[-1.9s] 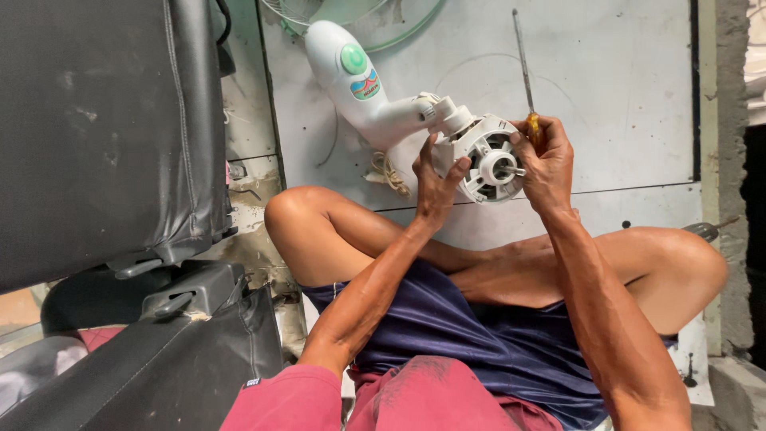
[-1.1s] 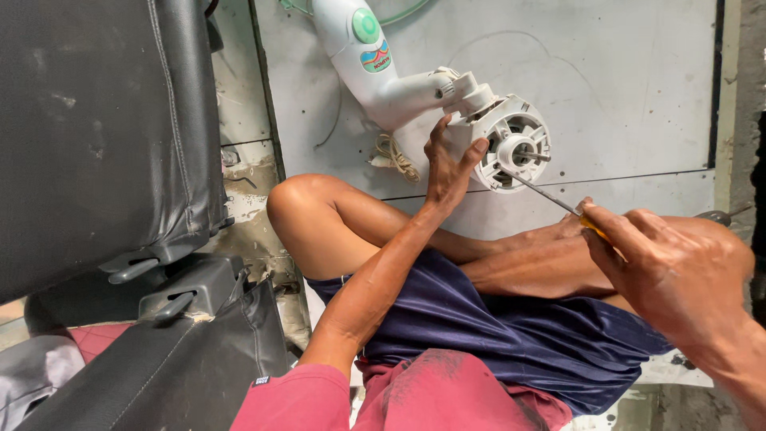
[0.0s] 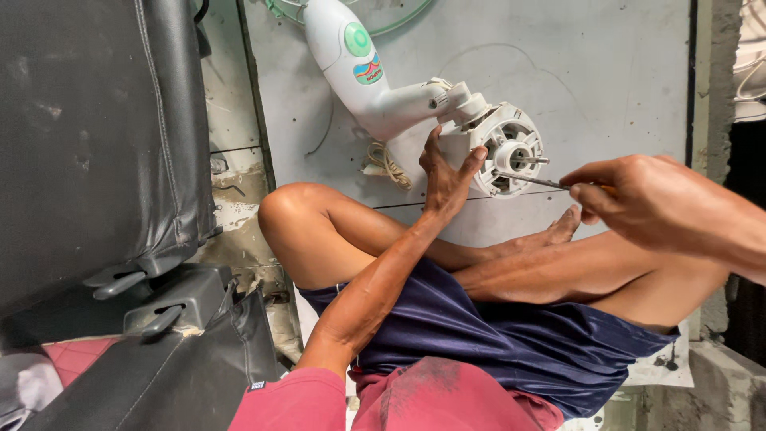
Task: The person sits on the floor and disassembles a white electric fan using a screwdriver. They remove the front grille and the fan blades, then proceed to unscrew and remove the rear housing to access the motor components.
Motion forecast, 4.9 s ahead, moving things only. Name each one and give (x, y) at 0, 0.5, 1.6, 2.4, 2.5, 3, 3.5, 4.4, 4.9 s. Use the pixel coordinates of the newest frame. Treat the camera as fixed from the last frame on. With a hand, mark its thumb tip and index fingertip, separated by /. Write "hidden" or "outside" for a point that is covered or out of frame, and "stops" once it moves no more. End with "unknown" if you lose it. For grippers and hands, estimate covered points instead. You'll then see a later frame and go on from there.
right hand: (579, 186)/(564, 191) (582, 181)/(558, 184) (591, 194)/(589, 212) (571, 183)/(611, 209) (593, 199)/(593, 182) (611, 184)/(585, 187) (604, 199)/(604, 197) (562, 202)/(600, 193) (599, 179)/(585, 186)

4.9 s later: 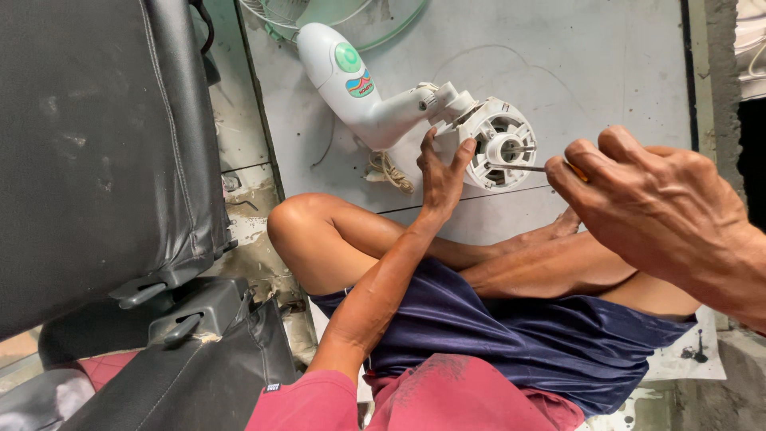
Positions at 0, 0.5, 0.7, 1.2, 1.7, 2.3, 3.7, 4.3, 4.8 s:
yellow-handled screwdriver: (551, 170) (553, 172) (552, 168) (552, 168) (556, 172) (550, 171) (556, 174) (570, 177) (581, 186)
right hand: (591, 163)/(578, 171) (558, 192)/(593, 172) (591, 165)/(580, 171) (557, 193)/(580, 165) (594, 172)/(605, 182) (595, 158)/(577, 155) (596, 169)/(599, 185) (622, 188)/(594, 176) (625, 207)/(608, 202)

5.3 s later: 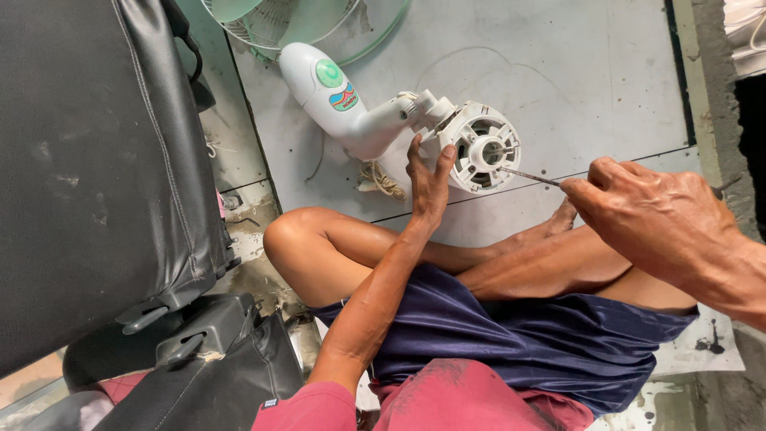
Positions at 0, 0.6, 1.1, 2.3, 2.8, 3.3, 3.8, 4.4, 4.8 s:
yellow-handled screwdriver: (561, 184) (559, 176) (553, 173) (537, 176) (555, 176) (562, 173) (568, 176) (547, 172) (565, 173)
right hand: (613, 202)/(594, 203) (583, 181)/(585, 186) (588, 181)/(588, 189) (577, 194)/(568, 189) (569, 201)/(552, 182) (569, 196)/(543, 159) (581, 181)/(600, 187) (584, 163)/(584, 176) (569, 191)/(611, 179)

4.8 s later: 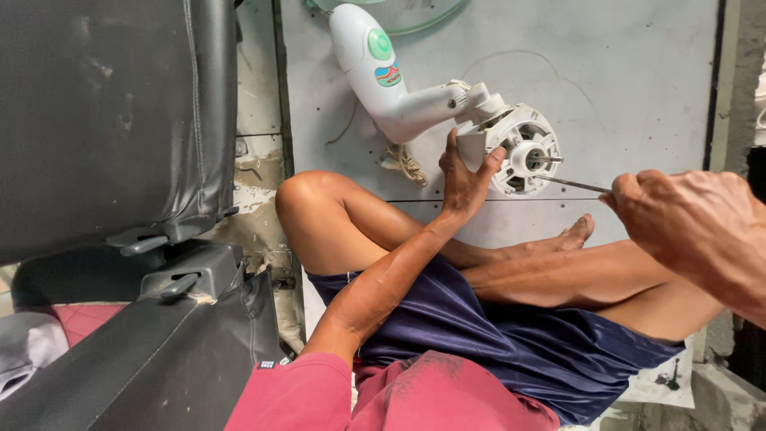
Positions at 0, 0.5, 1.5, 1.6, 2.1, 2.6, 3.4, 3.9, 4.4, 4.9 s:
yellow-handled screwdriver: (603, 190) (607, 194) (599, 189) (597, 189) (594, 184) (583, 186) (589, 188) (577, 183) stops
right hand: (605, 208)/(647, 205) (607, 206)/(651, 208) (600, 205)/(635, 177) (618, 193)/(648, 211) (642, 176)/(635, 191) (637, 180)/(627, 185) (632, 184)/(639, 208) (634, 175)/(623, 199) (634, 185)/(621, 202) (625, 185)/(619, 204)

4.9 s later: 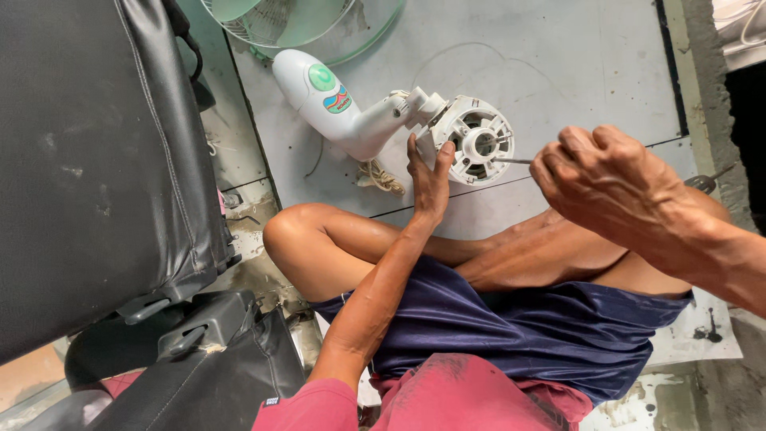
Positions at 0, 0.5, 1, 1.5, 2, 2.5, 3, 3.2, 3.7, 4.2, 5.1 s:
white fan motor housing with stand arm: (429, 117) (428, 117) (420, 119) (416, 113) (417, 113) (426, 113) (427, 111) (427, 114) (427, 112) (429, 112) (418, 140)
yellow-handled screwdriver: (534, 162) (531, 160) (633, 163) (705, 317) (665, 310) (660, 324) hidden hidden hidden hidden hidden
flat dark metal tool: hidden hidden hidden hidden hidden hidden hidden outside (551, 88) (528, 69) (495, 91)
left hand: (446, 148)/(411, 136) (446, 147)/(411, 135) (444, 149)/(414, 136) (437, 143)/(412, 130) (438, 141)/(414, 130) (445, 141)/(409, 132) (444, 141)/(410, 130) (445, 141)/(408, 130) (449, 137)/(423, 118) (438, 128)/(431, 119) (442, 142)/(426, 154)
right hand: (570, 151)/(571, 171) (565, 150)/(569, 163) (690, 161)/(655, 158) (692, 318)/(711, 316) (689, 317)/(684, 312) (698, 297)/(704, 286) (738, 314)/(746, 297) outside (550, 119)/(535, 128) (523, 100)/(508, 109) (500, 114)/(490, 123)

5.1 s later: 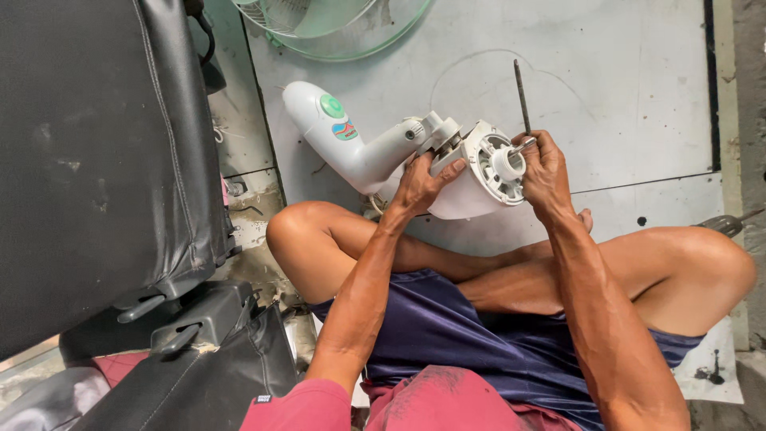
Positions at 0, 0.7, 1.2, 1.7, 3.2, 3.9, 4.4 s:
white fan motor housing with stand arm: (437, 153) (441, 156) (453, 163) (466, 158) (465, 155) (461, 160) (477, 176)
flat dark metal tool: (524, 110) (549, 120) (551, 180) (550, 181) (543, 172) (527, 185) (524, 175)
left hand: (463, 161)/(443, 167) (479, 156)/(450, 173) (491, 166)/(473, 171) (506, 160)/(480, 179) (505, 157)/(482, 171) (495, 158)/(468, 176) (529, 186)/(494, 192)
right hand: (527, 136)/(514, 143) (553, 147)/(551, 126) (562, 194)/(551, 177) (574, 191)/(555, 183) (572, 178)/(547, 173) (536, 198)/(520, 219) (532, 186)/(518, 179)

